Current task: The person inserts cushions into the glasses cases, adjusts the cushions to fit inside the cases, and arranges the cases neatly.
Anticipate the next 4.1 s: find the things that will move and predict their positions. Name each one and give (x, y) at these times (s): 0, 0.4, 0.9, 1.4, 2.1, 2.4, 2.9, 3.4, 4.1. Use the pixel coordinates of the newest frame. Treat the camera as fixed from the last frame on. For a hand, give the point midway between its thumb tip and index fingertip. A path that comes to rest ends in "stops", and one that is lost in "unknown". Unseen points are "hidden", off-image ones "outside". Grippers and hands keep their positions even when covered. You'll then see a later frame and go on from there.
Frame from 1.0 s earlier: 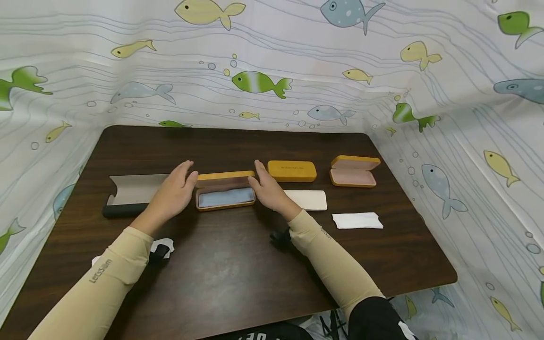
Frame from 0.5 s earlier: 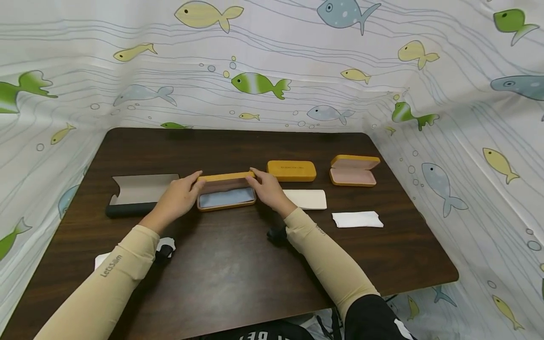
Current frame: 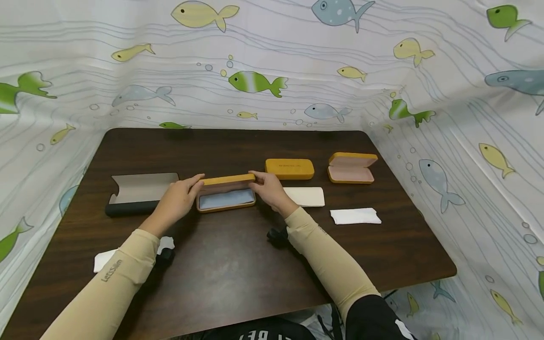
left hand: (197, 178) (197, 184) (198, 187) (198, 189) (198, 192) (197, 194) (198, 200) stops
right hand: (243, 178) (245, 179) (246, 181) (246, 183) (246, 186) (246, 186) (246, 190) (244, 192) (238, 190)

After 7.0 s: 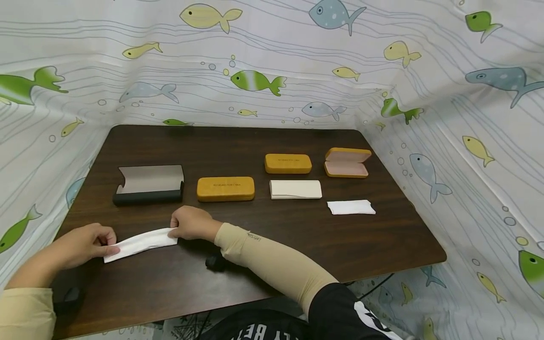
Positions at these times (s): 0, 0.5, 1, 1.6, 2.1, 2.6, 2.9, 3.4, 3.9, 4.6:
long white cloth cushion: (140, 243) (141, 241) (141, 237) (144, 217) (145, 201) (144, 189) (142, 188) (143, 188) (145, 187) (151, 189)
left hand: (106, 252) (103, 251) (109, 238) (115, 218) (111, 198) (109, 186) (107, 182) (111, 182) (113, 180) (127, 193)
right hand: (165, 236) (163, 233) (158, 230) (164, 213) (163, 199) (164, 187) (161, 184) (161, 182) (162, 179) (162, 173)

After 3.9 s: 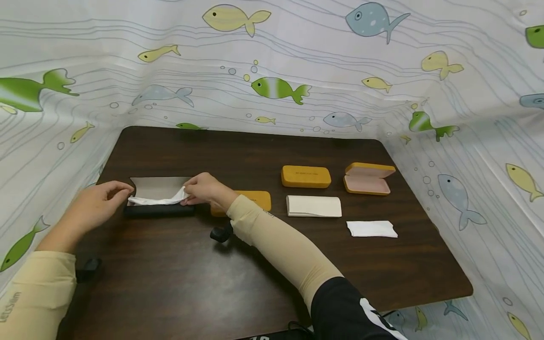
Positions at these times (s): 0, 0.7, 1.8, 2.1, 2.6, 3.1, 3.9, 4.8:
black glasses case: (160, 196) (160, 196) (160, 196) (162, 197) (158, 204) (158, 206) (166, 209) (166, 209)
left hand: (124, 192) (139, 206) (135, 196) (136, 182) (132, 211) (134, 224) (178, 213) (235, 215)
right hand: (175, 191) (176, 185) (177, 175) (174, 182) (174, 209) (175, 220) (207, 209) (257, 202)

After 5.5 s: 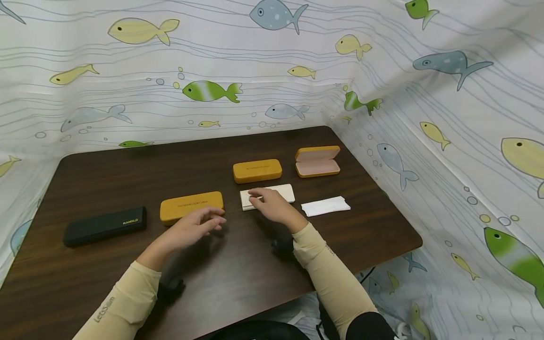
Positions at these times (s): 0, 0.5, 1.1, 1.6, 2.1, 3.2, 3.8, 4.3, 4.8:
short white cloth cushion: (326, 206) (326, 206) (326, 206) (325, 206) (327, 204) (328, 200) (320, 197) (321, 190) (319, 179)
left hand: (217, 218) (260, 221) (297, 213) (303, 203) (305, 204) (310, 206) (305, 198) (303, 190) (301, 173)
right hand: (242, 196) (285, 195) (324, 194) (337, 193) (339, 199) (339, 198) (332, 191) (331, 183) (332, 173)

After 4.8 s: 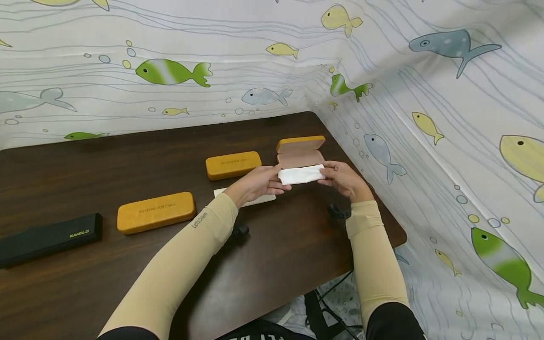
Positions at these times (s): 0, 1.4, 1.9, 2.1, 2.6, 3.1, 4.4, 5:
short white cloth cushion: (302, 175) (299, 159) stops
left hand: (281, 170) (275, 157) (274, 155) (275, 157) (275, 157) (282, 159) (282, 147) (281, 154)
right hand: (316, 167) (313, 153) (314, 153) (312, 153) (314, 152) (315, 146) (309, 135) (311, 141)

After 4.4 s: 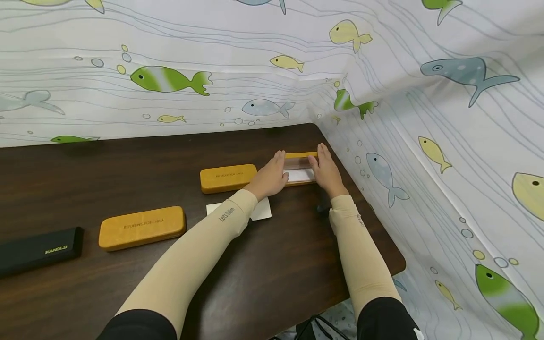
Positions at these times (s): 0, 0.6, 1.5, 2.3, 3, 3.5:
left hand: (282, 161) (281, 168) (282, 180) stops
right hand: (311, 149) (313, 156) (314, 167) (314, 169) (320, 171) (319, 169)

